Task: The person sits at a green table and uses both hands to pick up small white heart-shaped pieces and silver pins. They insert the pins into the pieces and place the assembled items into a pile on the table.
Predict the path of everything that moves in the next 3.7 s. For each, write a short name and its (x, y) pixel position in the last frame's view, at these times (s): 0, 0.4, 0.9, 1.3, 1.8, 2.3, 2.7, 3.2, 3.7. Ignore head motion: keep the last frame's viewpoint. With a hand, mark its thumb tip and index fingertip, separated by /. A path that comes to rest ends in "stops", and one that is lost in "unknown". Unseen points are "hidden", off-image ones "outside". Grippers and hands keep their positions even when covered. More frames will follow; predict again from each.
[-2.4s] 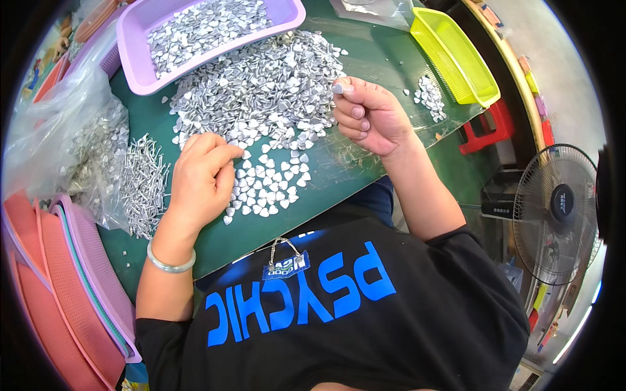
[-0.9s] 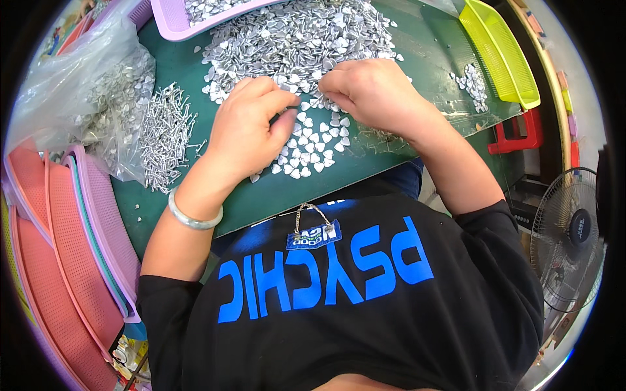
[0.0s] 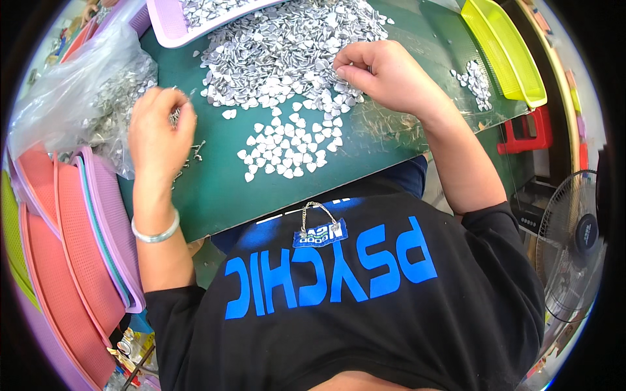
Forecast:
small silver-white heart piece: hidden hidden hidden hidden hidden hidden hidden (317, 105) (368, 87)
left hand: (170, 119)/(167, 118) (160, 128)/(158, 120) (236, 87)/(239, 79) (262, 96)/(271, 90) (276, 115)/(292, 106) (291, 109)/(293, 102) (282, 115)/(283, 109) (289, 123)/(292, 114) (284, 122)/(292, 118)
right hand: (341, 71)/(337, 69) outside outside (330, 105)/(331, 98) (323, 121)/(323, 115) (310, 103)/(308, 102) (313, 108)/(315, 109) (324, 97)/(325, 98) (364, 90)/(350, 82)

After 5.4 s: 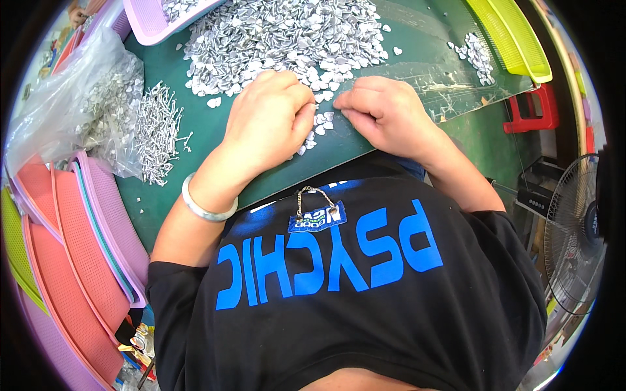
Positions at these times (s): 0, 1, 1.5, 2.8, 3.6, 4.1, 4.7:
left hand: (309, 109)/(304, 107) (295, 101)/(300, 97) (303, 89)/(308, 80) (302, 101)/(307, 95) (305, 105)/(301, 99) (308, 104)/(303, 102) (299, 107)/(298, 103)
right hand: (347, 112)/(340, 105) (330, 91)/(332, 89) (348, 88)/(340, 83) (335, 89)/(343, 86) (355, 73)/(358, 70) (429, 32)/(429, 27) (328, 78)/(330, 76)

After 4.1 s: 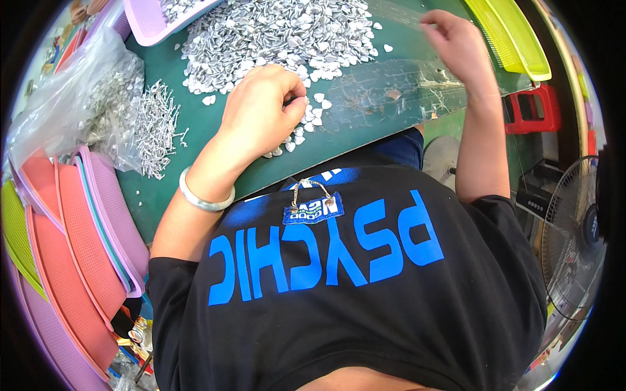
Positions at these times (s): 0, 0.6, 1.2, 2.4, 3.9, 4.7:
left hand: (298, 102)/(294, 100) (289, 105)/(289, 102) (284, 85)/(283, 82) (264, 99)/(273, 93) (281, 82)/(281, 75) (275, 91)/(273, 85)
right hand: (422, 29)/(421, 24) (319, 77)/(320, 75) (326, 74)/(319, 71) (310, 82)/(312, 78) (318, 76)/(310, 73) (317, 77)/(316, 77)

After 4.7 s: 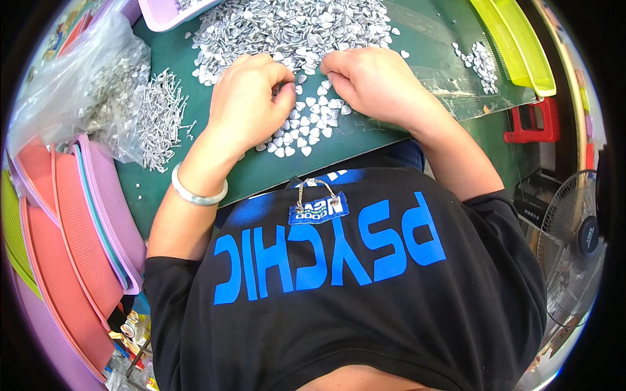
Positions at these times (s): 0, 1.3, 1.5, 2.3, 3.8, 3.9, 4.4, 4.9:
left hand: (290, 86)/(288, 80) (301, 91)/(298, 87) (309, 96)/(303, 93) (295, 97)/(302, 91) (284, 81)/(285, 79) (281, 81)/(283, 77) (276, 83)/(285, 74) (279, 91)/(289, 86)
right hand: (333, 76)/(332, 75) (330, 87)/(331, 88) (330, 88)/(332, 89) (337, 74)/(324, 66) (324, 66)/(328, 68) (327, 65)/(330, 68) (326, 72)/(322, 70) (334, 50)/(326, 48)

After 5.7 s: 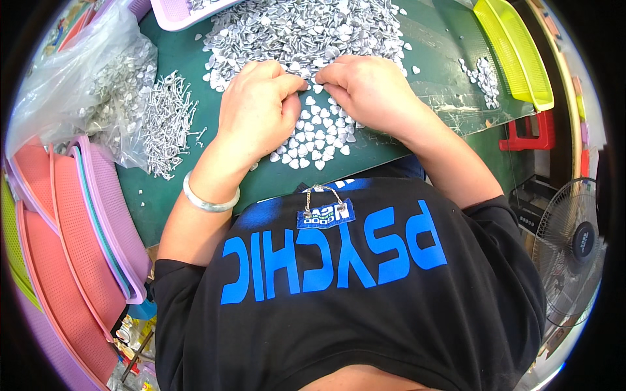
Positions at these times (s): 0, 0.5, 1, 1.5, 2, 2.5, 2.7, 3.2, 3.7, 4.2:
left hand: (291, 95)/(301, 88) (293, 100)/(302, 95) (292, 100)/(301, 93) (289, 99)/(303, 91) (301, 78)/(306, 65) (301, 86)/(307, 79) (300, 95)/(305, 91) (297, 97)/(305, 90) (294, 96)/(304, 90) (292, 103)/(304, 95)
right hand: (330, 86)/(324, 81) (328, 80)/(327, 77) (334, 78)/(335, 80) (332, 91)/(322, 89) (330, 77)/(325, 72) (328, 82)/(331, 83) (334, 81)/(339, 84) (328, 92)/(331, 88) (327, 91)/(328, 85) (326, 91)/(326, 90)

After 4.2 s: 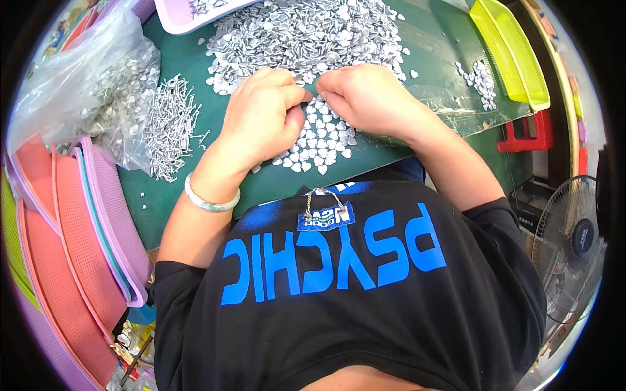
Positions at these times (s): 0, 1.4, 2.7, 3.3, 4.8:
left hand: (294, 107)/(305, 99) (271, 97)/(279, 91) (291, 100)/(289, 92) (296, 99)/(298, 92) (253, 109)/(266, 102)
right hand: (326, 95)/(326, 95) (314, 83)/(305, 75) (312, 95)/(313, 91) (325, 86)/(318, 83) (309, 110)/(311, 107)

